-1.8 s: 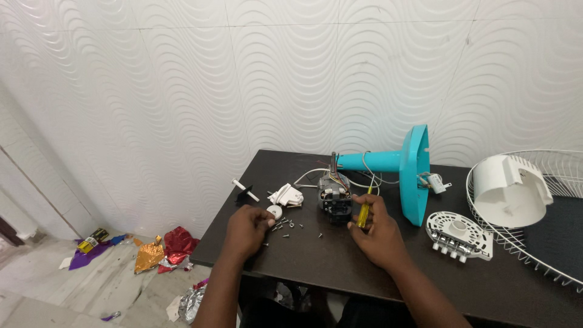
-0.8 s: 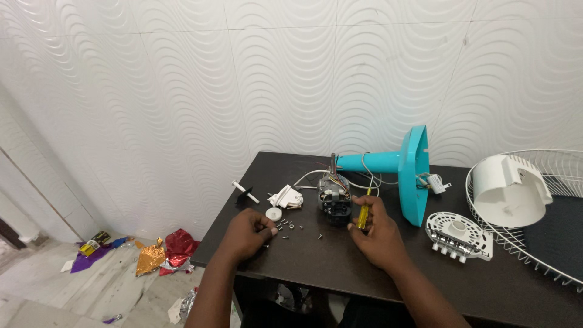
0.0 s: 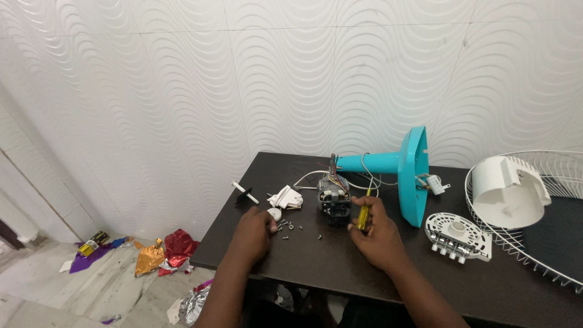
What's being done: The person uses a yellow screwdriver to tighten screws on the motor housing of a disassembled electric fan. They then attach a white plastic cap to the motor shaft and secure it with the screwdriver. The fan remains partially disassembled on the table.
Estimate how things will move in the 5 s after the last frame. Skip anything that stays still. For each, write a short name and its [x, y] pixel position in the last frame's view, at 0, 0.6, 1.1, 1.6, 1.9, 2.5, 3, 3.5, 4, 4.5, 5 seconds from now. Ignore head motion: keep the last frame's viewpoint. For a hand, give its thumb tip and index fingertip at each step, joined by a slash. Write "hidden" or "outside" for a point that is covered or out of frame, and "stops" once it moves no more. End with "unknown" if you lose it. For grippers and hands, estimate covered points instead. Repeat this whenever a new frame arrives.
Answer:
yellow screwdriver: [363, 212] [363, 212] [364, 212] [368, 216] [359, 220] [362, 220] [373, 214] [374, 215] stops
small metal screw: hidden hidden hidden hidden [344, 219] [346, 216] [358, 210] stops
left hand: [269, 230]/[271, 228] [278, 231]/[273, 227] [267, 216]/[266, 216] [309, 215]/[305, 214] [345, 219]/[341, 216] [340, 216]/[340, 214] [347, 228]/[333, 188] [344, 216]/[325, 193] [351, 227]/[336, 201] [352, 234]/[342, 206] [354, 236]/[344, 208]
right hand: [350, 227]/[359, 203] [350, 227]/[358, 202] [351, 225]/[359, 202] [353, 219]/[357, 211] [348, 222]/[347, 213] [349, 222]/[349, 214] [359, 212]/[362, 212] [359, 214]/[362, 212] [358, 215]/[358, 213] stops

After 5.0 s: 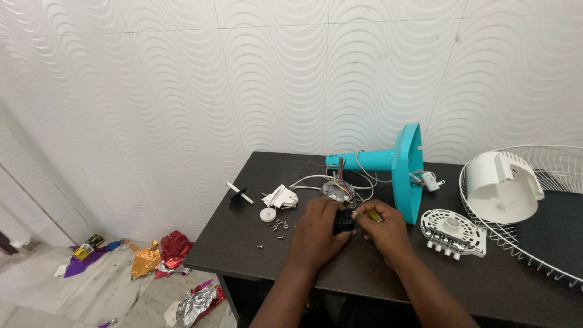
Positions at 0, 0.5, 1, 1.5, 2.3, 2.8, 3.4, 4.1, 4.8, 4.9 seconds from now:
small metal screw: [353, 211] hidden hidden hidden [351, 205] [351, 205] [351, 205] [347, 201] stops
left hand: [350, 234]/[340, 207] [348, 232]/[338, 209] [350, 230]/[334, 209] [351, 232]/[337, 208] [350, 231]/[336, 206] [347, 227]/[335, 201] [348, 223]/[332, 200] stops
right hand: [355, 215]/[355, 214] [352, 214]/[359, 214] [357, 213]/[353, 214] [351, 209]/[353, 213] [359, 208]/[358, 208] [365, 208]/[367, 203] [363, 216]/[369, 210] [360, 218]/[365, 211] [354, 216]/[367, 219] [354, 216]/[365, 218]

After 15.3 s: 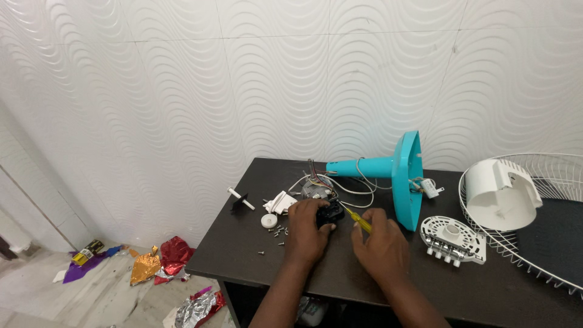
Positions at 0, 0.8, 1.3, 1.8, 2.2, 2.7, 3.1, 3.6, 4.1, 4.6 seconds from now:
yellow screwdriver: [359, 220] [356, 224] [357, 224] [354, 222] [353, 219] [364, 220] [370, 212] [371, 212] [380, 209] [388, 208]
fan motor with black gearbox: [322, 199] [322, 198] [322, 199] [322, 199] [324, 200] [325, 200] [336, 205] [340, 206] [342, 210] [343, 214]
left hand: [334, 228]/[325, 205] [332, 228]/[325, 205] [333, 229]/[326, 205] [333, 226]/[325, 204] [336, 229]/[326, 207] [338, 228]/[328, 201] [345, 231]/[335, 210] [323, 221]/[324, 202] [312, 218]/[312, 202] [312, 216]/[310, 201]
right hand: [357, 226]/[368, 216] [353, 226]/[358, 227] [352, 224]/[358, 226] [350, 223]/[360, 228] [355, 221]/[363, 237] [359, 216]/[367, 226] [350, 218]/[370, 222] [348, 225]/[369, 222] [355, 227]/[376, 216] [360, 223]/[382, 213]

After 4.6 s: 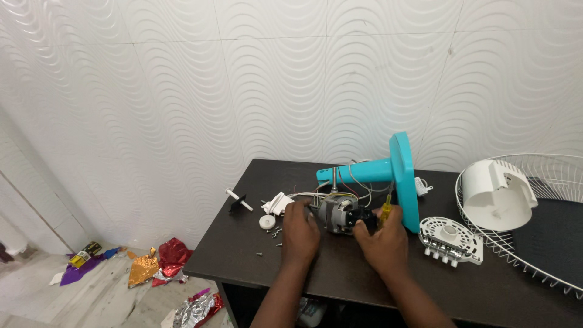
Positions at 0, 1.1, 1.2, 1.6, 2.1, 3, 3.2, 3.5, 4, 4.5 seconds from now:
yellow screwdriver: [386, 209] [360, 222] [366, 218] [372, 214] [365, 213] [367, 213] [370, 211] [368, 213] [364, 212] [369, 212]
fan motor with black gearbox: [342, 214] [330, 214] [331, 212] [330, 212] [333, 216] [342, 208] [346, 208] [343, 208] [344, 206] [348, 205]
left hand: [310, 217]/[308, 202] [337, 216]/[317, 196] [342, 223]/[315, 196] [332, 209]/[312, 198] [316, 202]/[314, 203] [346, 220]/[328, 210] [349, 224]/[329, 212] [349, 224]/[331, 222] [342, 214]/[327, 216] [354, 230]/[336, 217]
right hand: [358, 223]/[380, 214] [342, 239]/[353, 224] [351, 232]/[360, 221] [357, 227]/[368, 218] [341, 230]/[364, 217] [338, 235]/[364, 214] [341, 234]/[368, 216] [341, 237]/[366, 201] [339, 230]/[367, 217] [349, 230]/[368, 218]

